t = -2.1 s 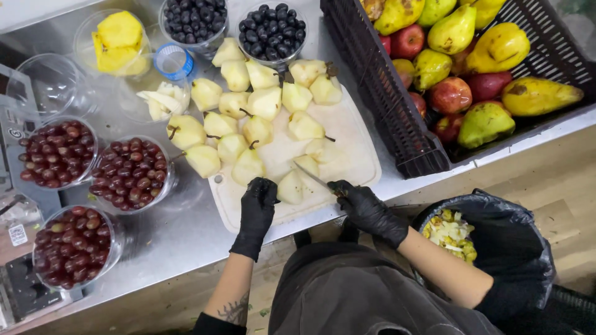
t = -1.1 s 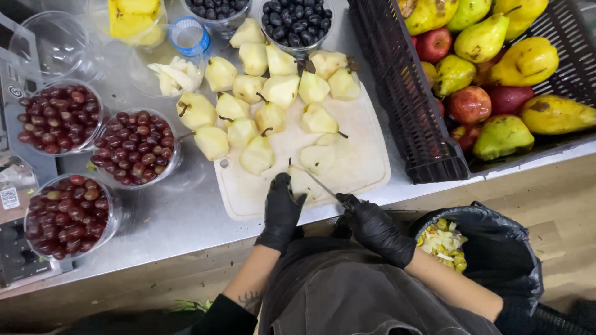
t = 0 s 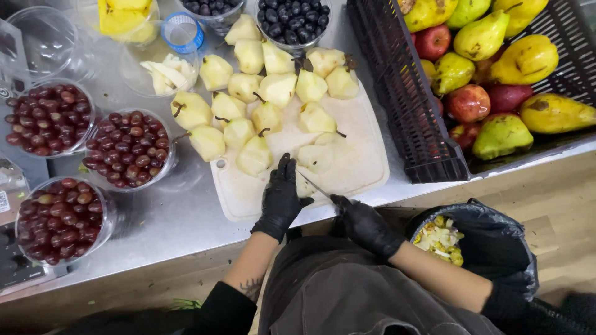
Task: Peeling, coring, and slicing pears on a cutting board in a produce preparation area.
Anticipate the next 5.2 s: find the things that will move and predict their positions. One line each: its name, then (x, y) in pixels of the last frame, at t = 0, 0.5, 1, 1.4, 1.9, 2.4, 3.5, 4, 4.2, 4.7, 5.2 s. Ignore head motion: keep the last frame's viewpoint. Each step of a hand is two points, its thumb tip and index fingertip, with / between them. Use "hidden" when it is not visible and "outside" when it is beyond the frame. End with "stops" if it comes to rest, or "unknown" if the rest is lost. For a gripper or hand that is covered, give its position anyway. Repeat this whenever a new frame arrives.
paring knife: (326, 194) (322, 185) (318, 186) (304, 189) (331, 211) (476, 175) (361, 223) (340, 216) (333, 207) (328, 197) (330, 207)
peeled pear piece with core: (302, 185) (292, 194) (296, 183) (296, 182) (296, 183) (299, 178) hidden (302, 180) (303, 184) (298, 176) (290, 182)
left hand: (310, 202)/(291, 160) (293, 208)/(272, 189) (314, 206)/(291, 188) (314, 205)/(296, 198) (305, 203)/(292, 196) (406, 264)/(405, 234) (294, 188)/(305, 176) (298, 194)/(296, 175) (304, 198)/(294, 177) (301, 183)/(290, 165) (299, 192)/(282, 185)
right hand: (345, 219)/(333, 195) (340, 207)/(331, 189) (333, 210)/(324, 190) (322, 227)/(312, 191) (359, 235)/(344, 216) (490, 216)/(485, 192) (387, 240)/(376, 229) (356, 227)/(349, 224) (346, 218)/(340, 211) (341, 210)/(334, 193) (349, 227)/(339, 207)

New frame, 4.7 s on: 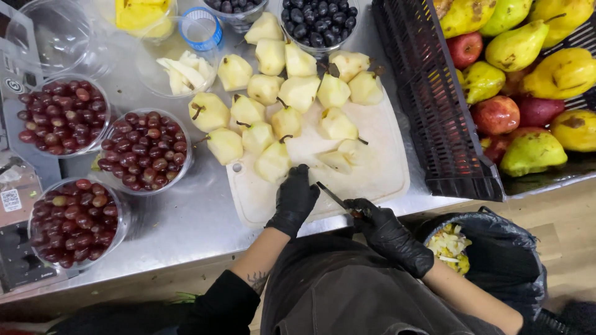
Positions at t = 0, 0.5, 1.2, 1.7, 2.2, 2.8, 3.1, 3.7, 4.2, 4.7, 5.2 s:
paring knife: (345, 206) (347, 216) (348, 201) (369, 203) (388, 200) (385, 210) (379, 210) (377, 213) (367, 208) (363, 211) (357, 213)
peeled pear piece with core: (314, 181) (305, 188) (293, 189) (183, 55) (198, 63) hidden hidden hidden hidden hidden hidden
peeled pear half: (334, 161) (334, 161) (334, 161) (334, 161) (334, 161) (321, 161) (321, 163) (324, 161) (317, 176) stops
left hand: (316, 188)/(305, 169) (314, 198)/(296, 190) (299, 191)/(292, 181) (171, 29)/(168, 44) (335, 164)/(336, 146) (324, 168)/(322, 151) (325, 172)/(323, 155) (321, 170)/(323, 153) (318, 175)/(326, 166) (324, 177)/(324, 164) (312, 174)/(320, 164)
right hand: (358, 220)/(351, 202) (365, 238)/(356, 217) (363, 223)/(357, 208) (385, 225)/(381, 211) (402, 224)/(397, 209) (404, 228)/(395, 219) (397, 230)/(390, 221) (394, 231)/(386, 219) (392, 240)/(378, 212) (385, 235)/(377, 210) (376, 232)/(366, 219)

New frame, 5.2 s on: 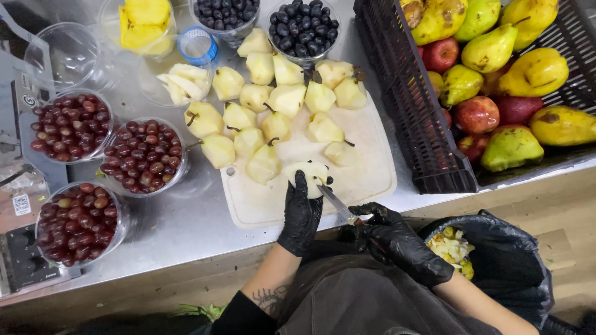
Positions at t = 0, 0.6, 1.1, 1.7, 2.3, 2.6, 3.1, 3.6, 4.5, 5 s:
paring knife: (346, 211) (363, 204) (353, 204) (344, 210) (345, 209) (342, 212) (335, 215) (362, 216) outside (475, 297)
peeled pear half: (309, 177) (319, 187) (326, 180) (318, 174) (310, 175) (315, 179) (319, 180) (345, 184) (469, 295) (443, 259)
left hand: (301, 175)/(308, 165) (307, 164)/(329, 171) (309, 167)/(327, 156) (319, 183)/(310, 157) (326, 184)/(309, 153) (296, 172)/(310, 158) (298, 172)/(312, 156) (308, 164)/(347, 159) (504, 273)/(494, 311) (471, 263)/(479, 237)
right hand: (364, 228)/(354, 217) (382, 229)/(368, 204) (374, 226)/(363, 206) (359, 229)/(352, 218) (370, 234)/(359, 219) (368, 236)/(355, 218) (366, 248)/(355, 219) (393, 242)/(380, 220) outside (491, 329)/(489, 307)

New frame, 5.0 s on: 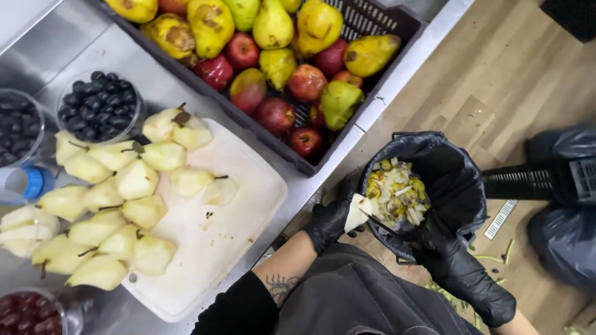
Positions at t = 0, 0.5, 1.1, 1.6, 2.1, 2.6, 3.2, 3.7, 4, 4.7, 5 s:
paring knife: (392, 232) (430, 231) (403, 225) (265, 235) (252, 217) (236, 233) (237, 239) (243, 245) (226, 245) (272, 261) (271, 261)
peeled pear half: (359, 211) (375, 215) (340, 225) (208, 259) (212, 259) (217, 240) (212, 239) (214, 235) (215, 236) (222, 236) (225, 240)
left hand: (376, 204)/(371, 176) (379, 196)/(384, 206) (328, 208)/(336, 203) (229, 255)/(189, 255) (226, 273)/(197, 247) (235, 240)/(202, 236) (234, 241)/(200, 239) (232, 241)/(203, 241) (226, 244)/(197, 246) (214, 232)/(224, 215) (224, 258)/(221, 225)
right hand: (415, 250)/(405, 233) (439, 260)/(436, 244) (425, 242)/(417, 235) (287, 240)/(274, 230) (276, 224)/(257, 214) (266, 243)/(241, 230) (273, 251)/(245, 237) (278, 256)/(250, 245) (257, 260)/(229, 245) (290, 256)/(285, 258) (284, 262)/(276, 260)

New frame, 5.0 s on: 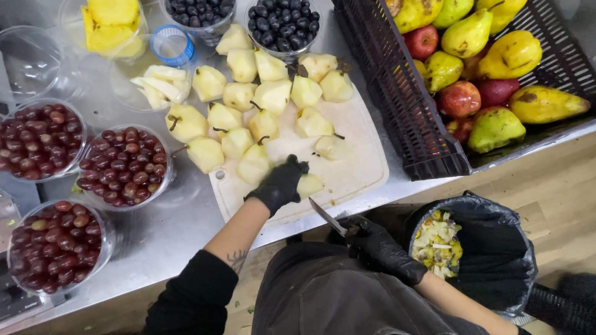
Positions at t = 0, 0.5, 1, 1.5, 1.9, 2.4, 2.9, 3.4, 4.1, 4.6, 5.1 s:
paring knife: (337, 226) (323, 205) (325, 189) (381, 172) (385, 175) (385, 173) (393, 182) (394, 187) (349, 184) (345, 201) (345, 200)
peeled pear half: (309, 184) (304, 182) (283, 172) (110, 63) (166, 74) (160, 67) hidden hidden hidden hidden hidden
small peeled pear half: (332, 147) (332, 147) (332, 147) (332, 147) (332, 147) (332, 147) hidden hidden (310, 179) stops
left hand: (294, 199)/(308, 170) (313, 200)/(295, 168) (304, 179)/(280, 154) (136, 62)/(128, 56) (164, 62)/(144, 57) (256, 82)/(252, 68) (344, 146)/(346, 144) (348, 150)/(353, 141) (313, 192)/(297, 165) (316, 193)/(295, 172) (313, 194)/(294, 176)
right hand: (350, 233)/(342, 228) (331, 216)/(325, 203) (346, 209)/(335, 191) (394, 204)/(390, 174) (396, 205)/(394, 181) (393, 200)/(392, 176) (404, 209)/(402, 189) (408, 214)/(404, 195) (368, 206)/(358, 187) (366, 232)/(353, 198) (366, 232)/(352, 199)

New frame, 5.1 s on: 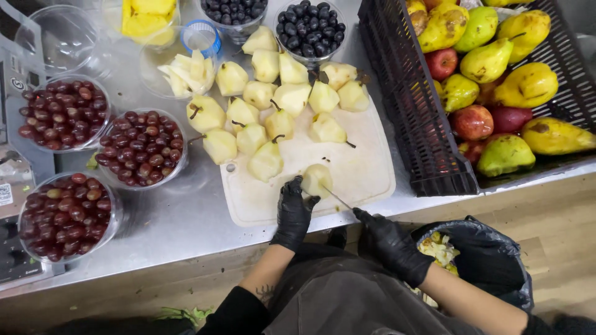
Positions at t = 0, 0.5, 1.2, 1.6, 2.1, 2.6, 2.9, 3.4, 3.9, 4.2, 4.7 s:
paring knife: (347, 206) (338, 207) (344, 232) (338, 226) (334, 200) (352, 180) (404, 180) (404, 183) (400, 189) (405, 189) (395, 189)
small peeled pear half: (317, 181) (316, 180) (324, 178) (332, 183) (326, 177) (297, 164) (152, 68) (188, 65) stops
whole peeled pear with stem: (327, 129) (327, 129) (327, 129) (327, 129) (327, 129) (327, 129) (327, 129) (327, 129) (321, 118) (322, 122) (313, 145)
left hand: (316, 198)/(300, 177) (311, 198)/(297, 172) (312, 188)/(318, 163) (318, 184)/(339, 168) (324, 195)/(323, 158) (319, 178)/(291, 138) (194, 71)/(152, 49) (181, 55)/(173, 44) (348, 133)/(350, 129) (348, 135)/(354, 126) (305, 144)/(319, 132)
right hand: (366, 240)/(355, 206) (364, 238)/(353, 213) (364, 251)/(360, 247) (351, 245)/(346, 235) (337, 216)/(338, 200) (364, 212)/(362, 188) (407, 207)/(409, 189) (412, 216)/(413, 194) (406, 219)/(409, 196) (413, 224)/(416, 199) (404, 216)/(402, 196)

